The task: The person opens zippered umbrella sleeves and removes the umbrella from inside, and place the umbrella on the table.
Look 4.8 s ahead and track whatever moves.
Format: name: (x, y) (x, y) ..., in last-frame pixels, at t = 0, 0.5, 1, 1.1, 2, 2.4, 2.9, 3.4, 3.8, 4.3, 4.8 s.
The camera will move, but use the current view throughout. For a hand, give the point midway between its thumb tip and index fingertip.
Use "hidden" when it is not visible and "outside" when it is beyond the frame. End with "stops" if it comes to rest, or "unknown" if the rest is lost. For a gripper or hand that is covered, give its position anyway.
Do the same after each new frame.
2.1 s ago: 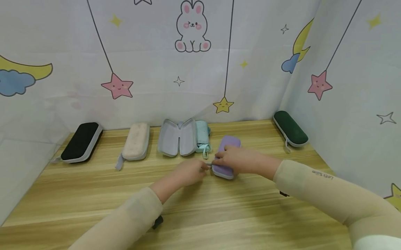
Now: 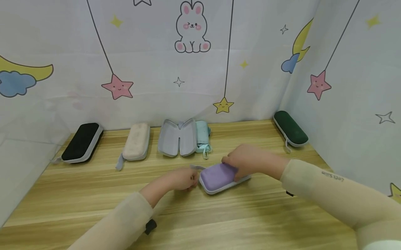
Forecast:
purple zippered umbrella case: (226, 176) (226, 178) (224, 183) (223, 182) (223, 183) (222, 185) (219, 186) (212, 183) (209, 179) (207, 173) (208, 173)
left hand: (192, 182) (190, 184) (190, 183) (189, 182) (189, 182) (190, 182) (192, 182) (191, 180) (188, 183) (185, 191) (189, 195)
right hand: (226, 171) (220, 175) (219, 179) (218, 178) (224, 187) (224, 193) (218, 195) (210, 191) (205, 186) (202, 179) (202, 178)

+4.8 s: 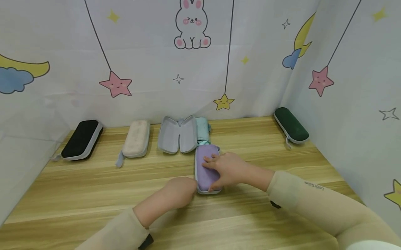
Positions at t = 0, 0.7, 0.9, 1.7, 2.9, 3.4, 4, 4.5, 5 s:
left hand: (189, 192) (191, 194) (193, 192) (193, 166) (193, 158) stops
right hand: (203, 175) (203, 176) (201, 180) (196, 192) (198, 198) (216, 198) (220, 198) (221, 191) (226, 184)

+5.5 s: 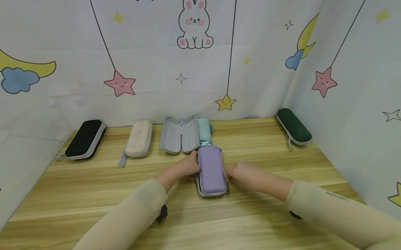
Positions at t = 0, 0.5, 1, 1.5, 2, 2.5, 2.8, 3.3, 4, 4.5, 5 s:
purple zippered umbrella case: (212, 171) (212, 175) (212, 178) (213, 178) (214, 178) (217, 177) (219, 176) (224, 177) stops
left hand: (194, 159) (196, 163) (196, 165) (195, 175) (196, 172) (201, 168) (200, 169) (198, 172) stops
right hand: (226, 177) (226, 171) (225, 167) (222, 164) (210, 174) (210, 184) (216, 183) (217, 176) (210, 185) (213, 185) (213, 181)

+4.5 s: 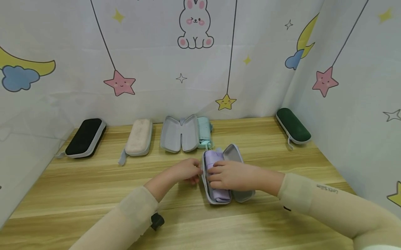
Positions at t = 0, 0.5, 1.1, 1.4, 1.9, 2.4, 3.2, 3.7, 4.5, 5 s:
purple zippered umbrella case: (227, 176) (225, 176) (224, 177) (220, 177) (221, 176) (221, 176) (220, 176) (223, 175) (235, 160) (238, 145)
folded purple umbrella: (217, 176) (216, 172) (228, 153) (247, 149) (258, 167) (258, 168) (256, 169) (257, 169) (262, 158) (260, 146)
left hand: (198, 172) (199, 171) (198, 170) (195, 170) (195, 171) (196, 169) (200, 196) (204, 203) (220, 180) (226, 163)
right hand: (212, 184) (213, 179) (225, 161) (243, 157) (253, 173) (252, 177) (251, 178) (253, 181) (259, 169) (257, 157)

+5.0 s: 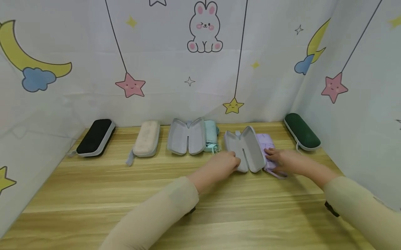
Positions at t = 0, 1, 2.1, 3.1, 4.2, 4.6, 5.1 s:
purple zippered umbrella case: (244, 149) (247, 135) stops
folded purple umbrella: (268, 151) (266, 135) stops
dark green zippered umbrella case: (302, 132) (302, 132) (301, 132) (302, 134) (300, 151) (297, 156) (293, 162)
left hand: (232, 167) (237, 149) (240, 152) (250, 167) (250, 171) (256, 179) (264, 186)
right hand: (264, 162) (263, 145) (283, 143) (296, 136) (288, 151) (284, 156) (277, 161)

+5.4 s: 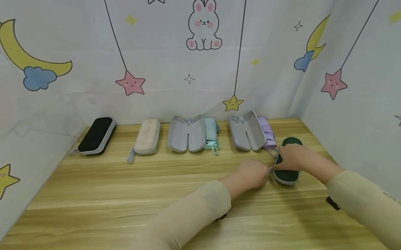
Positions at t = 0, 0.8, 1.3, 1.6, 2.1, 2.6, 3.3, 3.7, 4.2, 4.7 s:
dark green zippered umbrella case: (288, 160) (278, 167) (268, 168) (265, 171) (256, 174) (243, 177) (220, 173) (217, 173) stops
left hand: (259, 178) (244, 169) (235, 168) (231, 169) (221, 168) (208, 164) (186, 162) (184, 159) (192, 158) (191, 162)
right hand: (270, 159) (259, 165) (262, 166) (268, 162) (264, 165) (250, 172) (229, 171) (226, 171) stops

